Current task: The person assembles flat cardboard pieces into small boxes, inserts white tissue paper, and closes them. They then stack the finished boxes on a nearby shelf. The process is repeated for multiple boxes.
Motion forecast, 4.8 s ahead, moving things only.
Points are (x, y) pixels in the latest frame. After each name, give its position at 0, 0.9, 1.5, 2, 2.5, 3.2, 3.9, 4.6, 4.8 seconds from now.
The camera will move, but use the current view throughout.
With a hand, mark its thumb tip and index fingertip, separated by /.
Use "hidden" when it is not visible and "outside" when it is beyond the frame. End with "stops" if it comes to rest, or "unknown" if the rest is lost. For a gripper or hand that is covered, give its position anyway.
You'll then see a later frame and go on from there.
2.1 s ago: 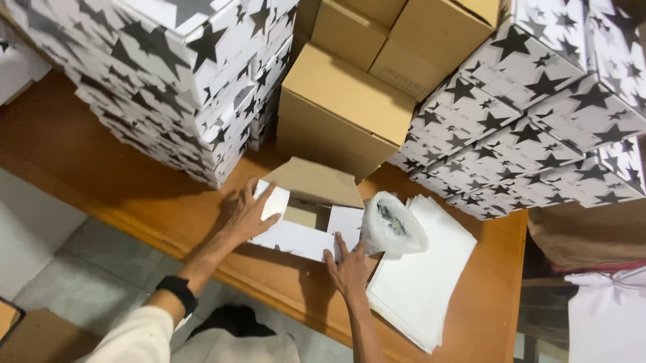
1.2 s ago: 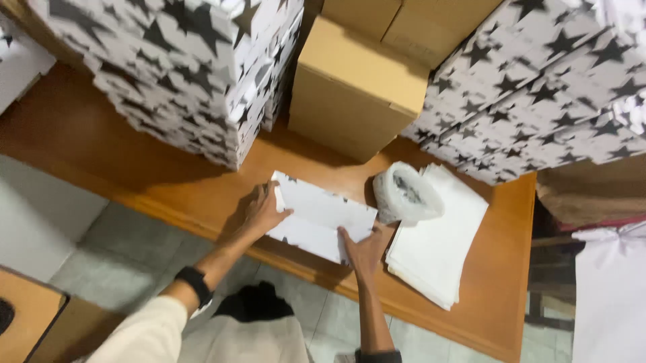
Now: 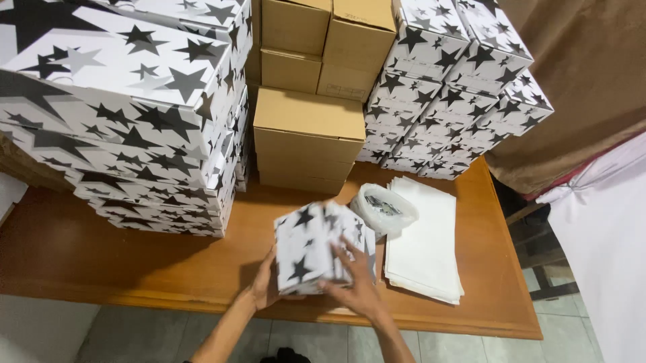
white star-patterned shoe box: (321, 248) (304, 257) (335, 256) (317, 277) (321, 253) (324, 251) (331, 235) stops
white tissue paper sheet: (424, 242) (424, 242) (424, 242) (424, 242) (422, 237) (425, 235) (321, 247) (332, 249) (321, 259)
left hand: (275, 250)/(300, 256) (257, 259)/(245, 253) (341, 327)/(346, 303) (286, 293)/(273, 268) (287, 252)/(273, 228) (293, 266)/(281, 247) (297, 262)/(291, 261) (308, 272)/(311, 261) (300, 285)/(312, 266)
right hand: (320, 286)/(330, 245) (344, 281)/(367, 278) (349, 304)/(349, 299) (376, 250)/(370, 251) (392, 260)/(408, 250) (423, 254)/(422, 256) (327, 289)/(328, 279) (341, 268)/(329, 262) (337, 275)/(321, 269)

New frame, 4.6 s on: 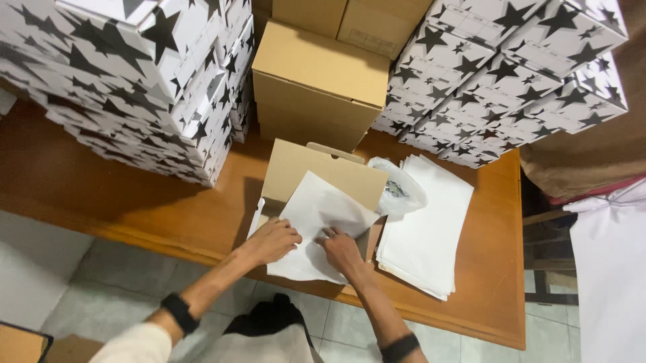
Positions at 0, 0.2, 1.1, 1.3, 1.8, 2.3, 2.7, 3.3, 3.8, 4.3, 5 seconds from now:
white star-patterned shoe box: (321, 207) (321, 207) (320, 217) (316, 218) (321, 216) (312, 232) (307, 232) (299, 234) (300, 243) (296, 239) (294, 234)
white tissue paper sheet: (318, 227) (307, 234) (311, 236) (311, 236) (319, 238) (303, 237) (303, 237) (303, 237) (303, 237) hidden hidden
small silica gel packet: hidden hidden hidden hidden (375, 204) (306, 245) hidden hidden hidden hidden hidden
left hand: (290, 245)/(296, 235) (280, 256)/(297, 239) (279, 229)/(276, 209) (281, 229)/(276, 212) (320, 256)/(313, 208) (262, 218)/(236, 188) (268, 252)/(243, 211) (250, 247)/(240, 211) (251, 243)/(237, 211) (224, 220)/(224, 204) (267, 251)/(256, 219)
right hand: (325, 247)/(314, 239) (322, 252)/(306, 242) (397, 191)/(395, 183) (379, 189)/(382, 185) (391, 203)/(394, 198) (386, 210)/(390, 195) (345, 260)/(357, 250) (345, 274)/(358, 245) (343, 269)/(360, 250) (353, 269)/(378, 244) (318, 268)/(340, 259)

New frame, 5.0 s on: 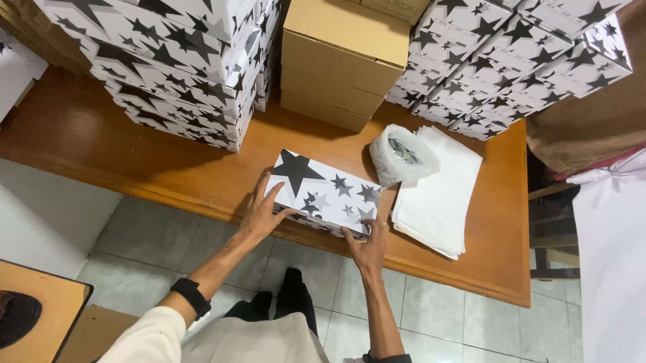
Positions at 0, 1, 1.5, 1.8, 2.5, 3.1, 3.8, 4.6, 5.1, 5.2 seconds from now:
white star-patterned shoe box: (323, 194) (328, 188) (328, 189) (327, 191) (360, 124) (365, 24) (346, 15) stops
left hand: (294, 213)/(283, 183) (294, 216)/(281, 191) (291, 215)/(284, 200) (290, 217)/(284, 198) (290, 161)/(273, 140) (328, 97)/(294, 65) (240, 159)/(228, 130) outside outside outside
right hand: (342, 229)/(363, 222) (340, 233)/(346, 224) (337, 231)/(341, 229) (336, 237)/(342, 229) (396, 192)/(422, 176) (390, 109)/(407, 95) (258, 181)/(255, 171) outside outside outside

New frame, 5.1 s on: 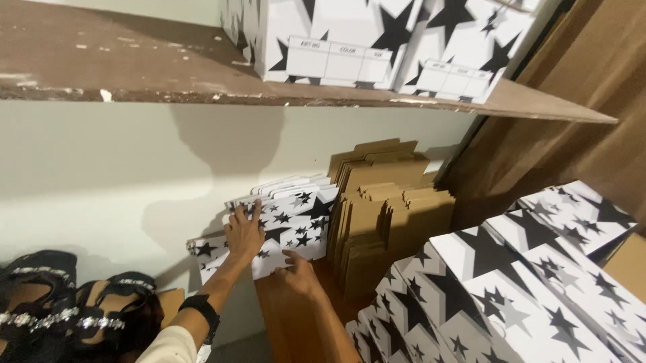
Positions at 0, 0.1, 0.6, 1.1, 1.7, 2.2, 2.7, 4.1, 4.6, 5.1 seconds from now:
white star-patterned shoe box: (283, 230) (282, 235) (259, 311) outside outside outside outside outside outside outside
left hand: (260, 230)/(257, 203) (259, 233)/(259, 209) (224, 279)/(218, 275) outside outside outside outside outside outside outside
right hand: (276, 271)/(284, 251) (273, 274)/(281, 255) (294, 327)/(311, 320) outside outside outside outside outside outside outside

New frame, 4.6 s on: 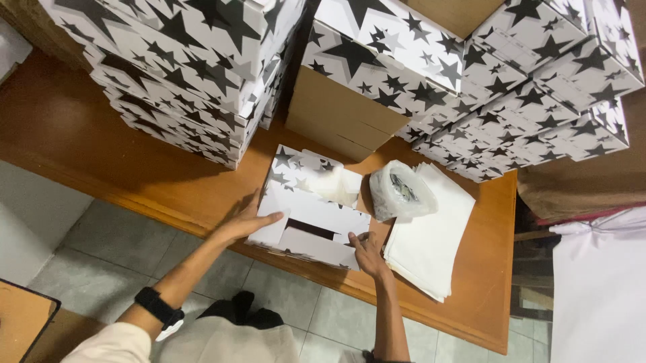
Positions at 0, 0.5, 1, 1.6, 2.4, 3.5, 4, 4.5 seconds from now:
white star-patterned shoe box: (311, 220) (313, 230) (313, 230) (316, 223) (353, 224) (333, 224) (334, 221) (336, 219)
left hand: (281, 219)/(258, 185) (277, 225)/(263, 196) (266, 216)/(261, 196) (282, 235)/(249, 199) (278, 230)/(284, 230) (283, 228)/(273, 210) (288, 234)/(273, 204) (293, 248)/(266, 204)
right hand: (351, 235)/(356, 242) (324, 290)/(335, 255) (355, 272)/(369, 245) (334, 249)/(374, 234) (366, 268)/(367, 250) (366, 267)/(382, 249) (361, 270)/(377, 250) (396, 208)/(409, 197)

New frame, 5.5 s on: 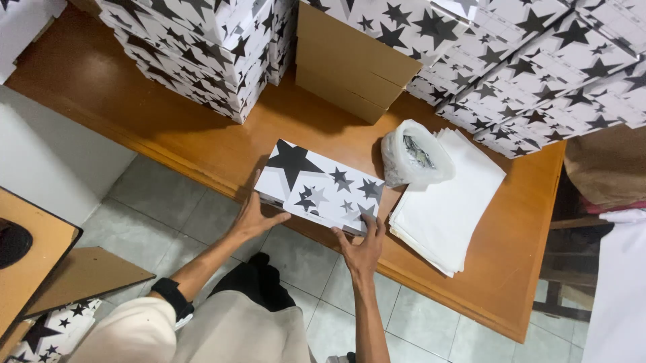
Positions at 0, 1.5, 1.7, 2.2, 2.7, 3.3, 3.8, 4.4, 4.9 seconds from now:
white star-patterned shoe box: (320, 189) (323, 183) (321, 182) (323, 186) (327, 178) (330, 176) (327, 178) stops
left hand: (289, 216)/(256, 172) (288, 195)/(244, 166) (292, 200)/(251, 163) (294, 205)/(282, 170) (293, 195)/(289, 168) (294, 195)/(290, 173) (297, 203)/(302, 192) (298, 205)/(301, 195) (278, 179)/(265, 154)
right hand: (334, 229)/(364, 216) (337, 223)/(342, 217) (329, 226)/(332, 216) (324, 222)/(323, 213) (331, 210)/(329, 202) (321, 215)/(327, 204) (320, 218)/(322, 207) (320, 212)/(321, 205) (353, 216)/(379, 212)

